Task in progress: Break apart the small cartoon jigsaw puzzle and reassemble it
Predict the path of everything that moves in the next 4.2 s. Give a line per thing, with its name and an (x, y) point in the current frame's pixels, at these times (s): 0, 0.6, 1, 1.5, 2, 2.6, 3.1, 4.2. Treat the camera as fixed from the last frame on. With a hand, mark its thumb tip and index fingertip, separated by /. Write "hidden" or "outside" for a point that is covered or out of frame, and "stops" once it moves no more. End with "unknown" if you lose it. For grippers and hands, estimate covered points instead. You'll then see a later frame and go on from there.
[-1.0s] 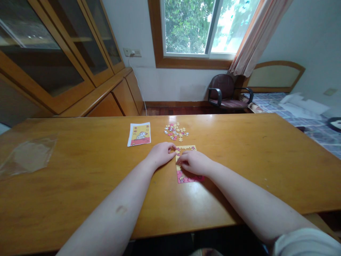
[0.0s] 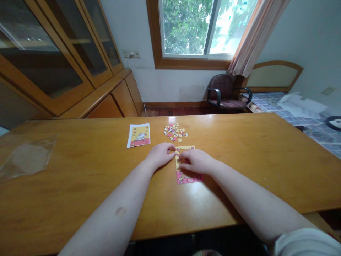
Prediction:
left hand: (176, 153)/(175, 151) (177, 155)/(176, 150) (169, 145)/(169, 147) (167, 139)/(166, 142) (169, 136)/(167, 142) (179, 144)/(178, 135) (178, 142)/(179, 140) (168, 139)/(173, 138)
right hand: (181, 167)/(180, 162) (183, 157)/(186, 151) (192, 138)/(191, 137) (192, 132)/(190, 132) (187, 140)/(185, 143) (189, 136)/(185, 133) (189, 137)/(187, 140) (187, 138)/(182, 137)

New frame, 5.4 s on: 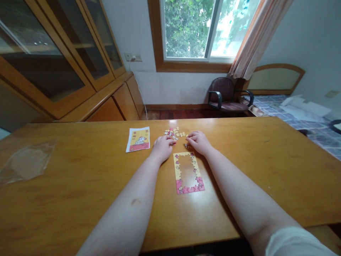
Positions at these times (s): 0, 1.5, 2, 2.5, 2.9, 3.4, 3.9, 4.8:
left hand: (170, 145)/(176, 143) (178, 149)/(182, 146) (177, 151)/(182, 146) (175, 148)/(180, 146) (175, 148)/(180, 146) (175, 147)/(177, 149) (167, 143)/(171, 141) (166, 143)/(168, 140)
right hand: (187, 139)/(187, 145) (186, 137)/(185, 142) (185, 139)/(180, 140) (200, 127)/(195, 136) (197, 129)/(193, 135) (194, 133)/(195, 143) (190, 134)/(189, 139) (184, 140)/(183, 137)

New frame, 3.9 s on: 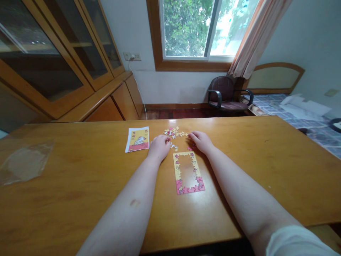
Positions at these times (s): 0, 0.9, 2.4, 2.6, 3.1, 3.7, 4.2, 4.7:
left hand: (167, 142)/(171, 140) (166, 143)/(168, 140) (176, 146)/(178, 137) (176, 145)/(177, 139) (165, 143)/(165, 133) (165, 144)/(164, 135) (169, 144)/(172, 139) (166, 143)/(166, 137)
right hand: (190, 134)/(189, 139) (184, 140)/(183, 137) (186, 136)/(186, 141) (185, 136)/(185, 140) (179, 141)/(179, 132) (183, 135)/(181, 133) (181, 137)/(176, 136) (176, 141)/(174, 135)

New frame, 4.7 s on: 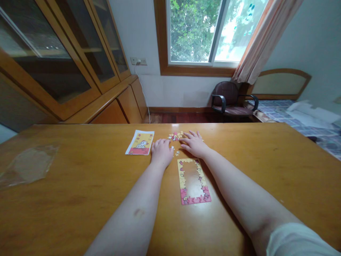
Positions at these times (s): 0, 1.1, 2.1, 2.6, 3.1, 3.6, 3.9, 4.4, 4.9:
left hand: (170, 148)/(170, 142) (173, 149)/(172, 138) (172, 149)/(177, 150) (166, 146)/(171, 141) stops
right hand: (180, 146)/(179, 140) (175, 148)/(174, 136) (183, 140)/(183, 144) (176, 143)/(175, 144) (183, 139)/(181, 137) (177, 137)/(179, 133) (178, 139)/(178, 137) (170, 142)/(170, 135) (201, 137)/(200, 132)

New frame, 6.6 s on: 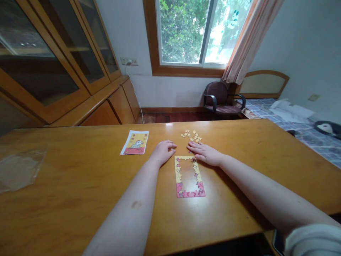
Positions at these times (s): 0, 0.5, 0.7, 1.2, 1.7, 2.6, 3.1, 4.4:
partly assembled yellow and pink jigsaw border: (189, 176) (189, 176) (189, 176) (185, 170) (184, 167) stops
left hand: (174, 150)/(177, 147) (167, 143)/(170, 143) (182, 168)/(185, 158) (186, 186)/(182, 161) (178, 177)/(177, 155) (178, 178)/(178, 159) stops
right hand: (194, 156)/(187, 148) (196, 149)/(194, 149) (201, 145)/(198, 146) (202, 148)/(199, 145) (207, 147)/(204, 144) (211, 145)/(206, 144) (214, 153)/(215, 155) (214, 158)/(212, 157)

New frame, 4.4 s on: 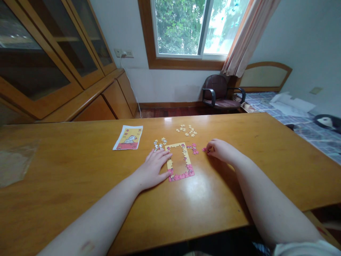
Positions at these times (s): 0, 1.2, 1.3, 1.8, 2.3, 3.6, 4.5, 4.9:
pink and white jigsaw piece: (207, 150) (181, 164) (180, 165) (179, 162) (178, 165) (173, 168) stops
left hand: (171, 172)/(172, 156) (177, 169)/(178, 165) (177, 169)/(178, 164) (176, 167)/(177, 163) (170, 164)/(171, 160) (169, 166)/(170, 168) (168, 163)/(170, 164) (169, 163)/(170, 165)
right hand: (209, 153)/(207, 152) (180, 167)/(184, 163) (180, 166)/(183, 163) (183, 168)/(183, 167) (182, 168)/(179, 169) (178, 172)/(175, 173) (195, 153)/(195, 154) (200, 150)/(200, 151)

